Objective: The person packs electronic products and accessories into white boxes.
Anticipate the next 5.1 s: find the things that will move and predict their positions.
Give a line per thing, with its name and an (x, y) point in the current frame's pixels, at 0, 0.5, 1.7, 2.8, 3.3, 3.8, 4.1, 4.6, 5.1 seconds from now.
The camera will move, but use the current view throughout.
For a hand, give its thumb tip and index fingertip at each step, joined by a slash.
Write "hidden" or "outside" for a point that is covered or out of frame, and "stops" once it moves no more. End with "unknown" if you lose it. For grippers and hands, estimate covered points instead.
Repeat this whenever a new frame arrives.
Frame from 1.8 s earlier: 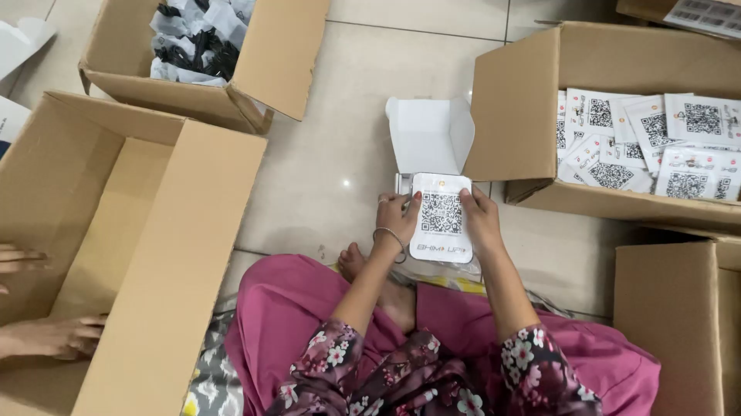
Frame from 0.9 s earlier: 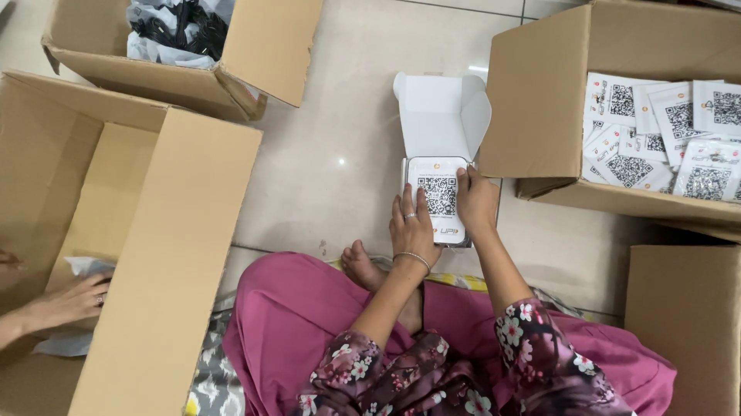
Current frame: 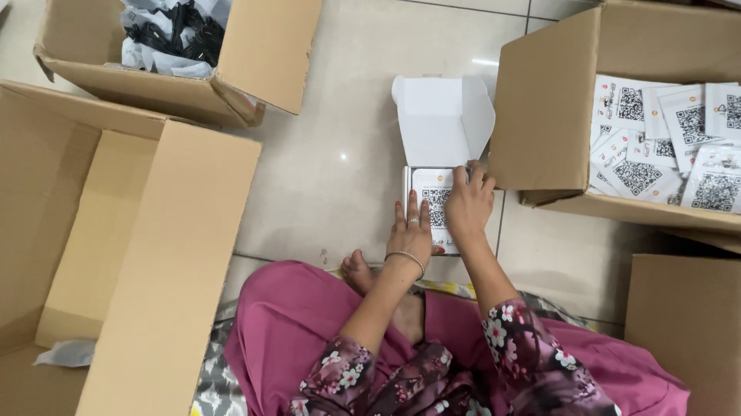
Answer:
white QR-code speaker device: (438, 208) (411, 199) (411, 199) hidden hidden hidden hidden hidden hidden
white product box with hinged lid: (441, 191) (441, 191) (441, 191) (441, 191) (422, 159) (423, 156) (420, 160) (429, 169) (442, 221)
QR-code card packet: hidden hidden hidden (437, 201) (426, 193) (424, 191) (421, 194) (426, 215) (426, 215)
left hand: (443, 252)/(422, 200) (488, 195)/(491, 166) (573, 129)/(562, 124) (415, 171)/(408, 174) (407, 168)/(392, 154) (402, 165)/(386, 135) (404, 163)/(380, 141) (397, 92)/(384, 85) (420, 179)/(418, 159)
right hand: (461, 193)/(458, 172) (515, 160)/(508, 148) (598, 149)/(590, 134) (462, 171)/(470, 161) (446, 166)/(455, 151) (439, 158)/(468, 144) (443, 159)/(462, 147) (503, 109)/(482, 101) (478, 206)/(480, 168)

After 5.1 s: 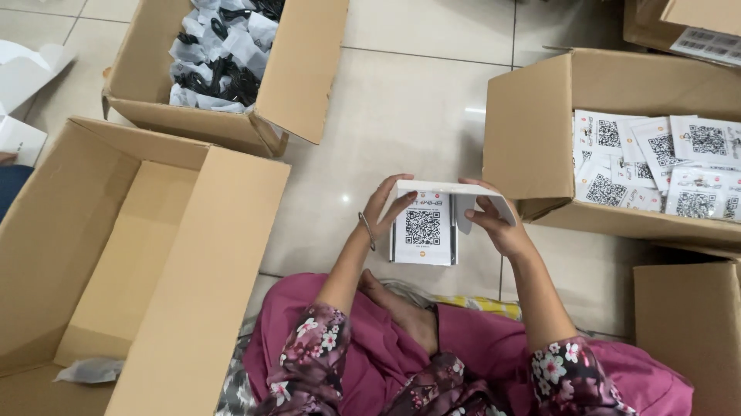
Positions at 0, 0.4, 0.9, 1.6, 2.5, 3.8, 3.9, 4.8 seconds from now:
white product box with hinged lid: (431, 220) (429, 222) (422, 239) (431, 215) (432, 221) (425, 219) stops
left hand: (414, 195)/(411, 179) (413, 215)/(412, 187) (388, 264)/(409, 223) (414, 193)/(408, 196) (397, 205)/(399, 183) (422, 249)/(399, 215) (421, 249)/(398, 215) (435, 265)/(401, 227)
right hand: (467, 216)/(466, 182) (465, 226)/(464, 192) (447, 274)/(443, 251) (454, 195)/(454, 197) (481, 205)/(470, 188) (431, 248)/(448, 227) (432, 247)/(448, 227) (455, 227)/(449, 212)

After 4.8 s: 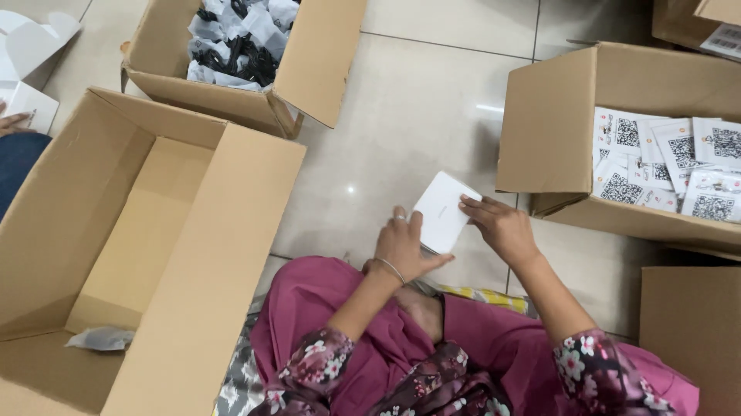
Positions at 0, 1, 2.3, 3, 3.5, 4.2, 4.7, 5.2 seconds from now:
white product box with hinged lid: (445, 213) (459, 231) (456, 228) (456, 229) (457, 229) (458, 231) (458, 231) (444, 245)
left hand: (448, 258)/(416, 217) (431, 249)/(460, 204) (450, 258)/(448, 206) (451, 260)/(444, 206) (451, 259)/(445, 207) (452, 260)/(448, 210) (449, 261)/(451, 205) (411, 278)/(413, 213)
right hand: (471, 221)/(467, 205) (481, 210)/(470, 195) (459, 263)/(466, 206) (463, 266)/(464, 206) (464, 265)/(463, 205) (465, 265)/(464, 206) (464, 266)/(462, 205) (451, 281)/(458, 239)

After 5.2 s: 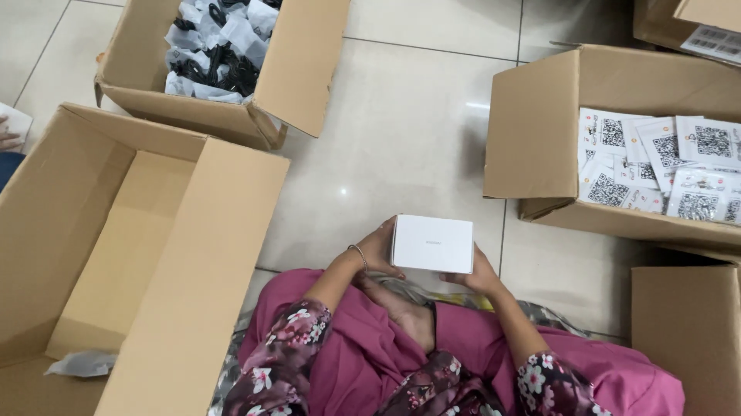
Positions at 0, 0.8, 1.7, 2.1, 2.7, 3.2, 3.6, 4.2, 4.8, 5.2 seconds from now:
white product box with hinged lid: (433, 244) outside outside outside hidden hidden hidden hidden hidden hidden
white product box with hinged lid: hidden hidden hidden hidden outside outside outside outside (421, 265) (418, 280)
left hand: (402, 278)/(402, 213) outside outside outside (327, 359)/(325, 330) outside outside outside (409, 274)/(385, 234) (410, 312)/(431, 269)
right hand: (442, 279)/(448, 237) outside outside outside (333, 319)/(330, 322) outside outside outside (459, 272)/(446, 263) (460, 288)/(456, 280)

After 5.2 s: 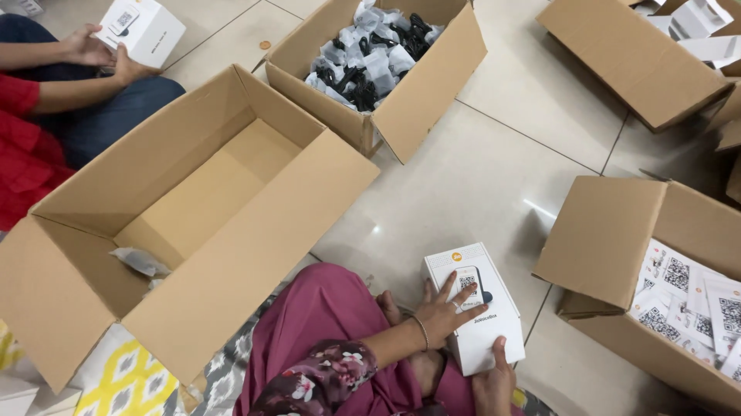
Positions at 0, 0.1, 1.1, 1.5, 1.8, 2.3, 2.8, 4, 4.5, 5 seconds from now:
white product box with hinged lid: (475, 306) (479, 312) (492, 288) (497, 292) (497, 280) (505, 284) (512, 300) stops
QR-code speaker device in clear plastic bag: hidden hidden hidden hidden hidden hidden hidden outside (559, 383) (558, 388)
left hand: (443, 341)/(485, 306) (446, 332)/(488, 311) (474, 318)/(489, 302) (474, 321)/(491, 306) (454, 187)/(442, 173) (467, 313)/(502, 265) (469, 300)/(497, 258) outside outside/(570, 387) (551, 389)/(554, 362)
right hand: (503, 340)/(497, 334) (504, 348)/(503, 346) (465, 334)/(484, 325) (459, 318)/(468, 300) (457, 320)/(467, 290) (476, 338)/(479, 337) (476, 346)/(481, 344) outside (596, 400)/(560, 399) outside/(566, 413)

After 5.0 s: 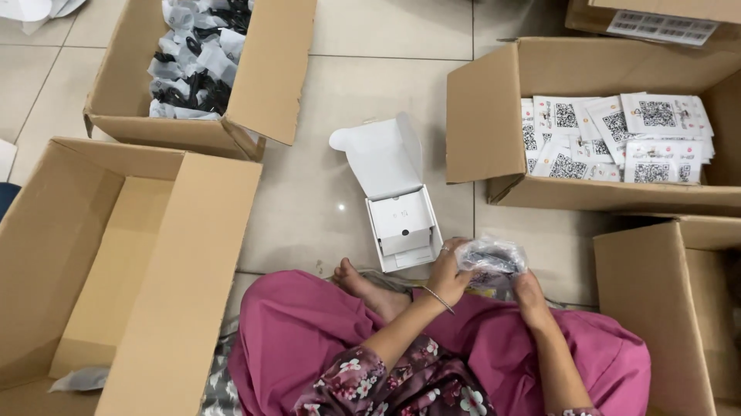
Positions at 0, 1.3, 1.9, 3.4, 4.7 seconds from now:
QR-code speaker device in clear plastic bag: (491, 261) (472, 276) (454, 258) (395, 201) (394, 207)
left hand: (478, 268)/(472, 245) (460, 297)/(462, 274) (445, 225)/(440, 231) (409, 238)/(360, 214) (411, 245)/(369, 214)
right hand: (519, 278)/(512, 274) (490, 254)/(484, 260) (480, 247)/(484, 218) (424, 184)/(422, 192) (388, 207)/(421, 175)

